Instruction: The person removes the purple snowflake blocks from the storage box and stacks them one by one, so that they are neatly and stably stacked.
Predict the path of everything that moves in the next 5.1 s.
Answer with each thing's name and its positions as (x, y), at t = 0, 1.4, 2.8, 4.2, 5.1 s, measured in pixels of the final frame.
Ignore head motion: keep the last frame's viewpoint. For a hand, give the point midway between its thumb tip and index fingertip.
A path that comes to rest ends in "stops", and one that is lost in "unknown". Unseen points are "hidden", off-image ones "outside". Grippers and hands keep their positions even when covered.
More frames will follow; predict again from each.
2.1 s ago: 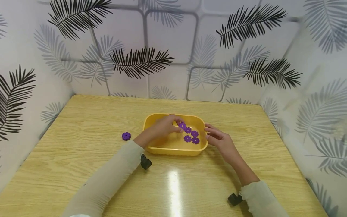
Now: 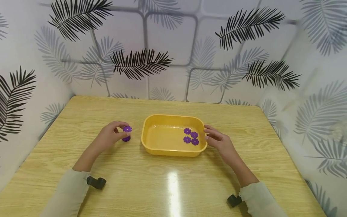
purple snowflake block: (127, 129) (125, 136) stops
left hand: (134, 128) (132, 134) (131, 133) (145, 122) (179, 124)

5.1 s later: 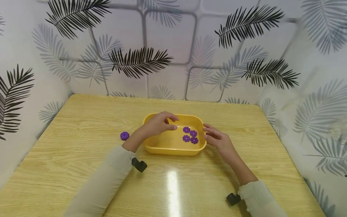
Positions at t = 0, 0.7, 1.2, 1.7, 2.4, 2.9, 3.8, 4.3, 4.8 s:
purple snowflake block: (186, 139) (186, 139) (186, 139) (186, 139) (186, 139) (187, 139) (182, 123) (161, 122) (142, 123)
left hand: (178, 123) (188, 133) (188, 135) (187, 137) (188, 138) (189, 138) (183, 124) (165, 123) (147, 123)

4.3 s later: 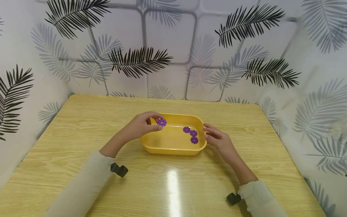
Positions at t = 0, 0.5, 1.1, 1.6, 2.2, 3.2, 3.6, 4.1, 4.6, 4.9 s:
purple snowflake block: (162, 122) (142, 123) (129, 126) (123, 129) (124, 134) stops
left hand: (165, 123) (147, 123) (135, 125) (130, 128) (131, 132) (131, 132) (130, 133) (130, 132) (134, 124) (147, 116)

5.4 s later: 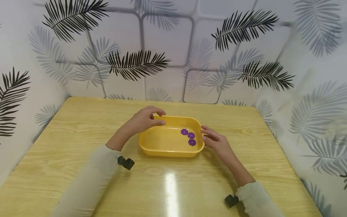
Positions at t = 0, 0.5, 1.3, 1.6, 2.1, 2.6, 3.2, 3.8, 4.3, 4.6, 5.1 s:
purple snowflake block: (192, 142) (192, 142) (192, 142) (192, 142) (192, 143) (190, 140) (190, 141) (191, 133) (182, 121) (175, 118) (161, 120)
left hand: (168, 118) (187, 126) (193, 138) (192, 140) (192, 140) (192, 139) (191, 139) (193, 133) (184, 121) (177, 120) (165, 121)

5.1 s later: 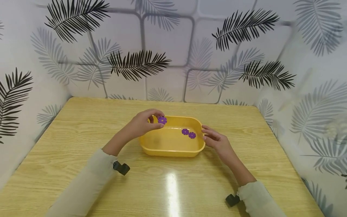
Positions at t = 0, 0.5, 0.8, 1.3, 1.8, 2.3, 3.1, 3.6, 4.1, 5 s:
purple snowflake block: (162, 120) (142, 121) (131, 122) (124, 127) (123, 134) stops
left hand: (166, 120) (147, 121) (138, 122) (130, 126) (129, 132) (129, 134) (130, 135) (130, 131) (143, 119) (174, 119)

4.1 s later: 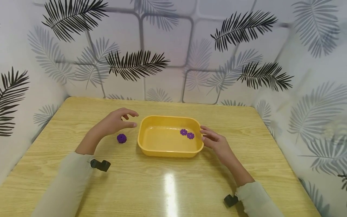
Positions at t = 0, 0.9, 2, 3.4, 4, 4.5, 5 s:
left hand: (142, 119) (172, 119) (185, 132) (183, 135) (183, 136) (183, 136) (181, 128)

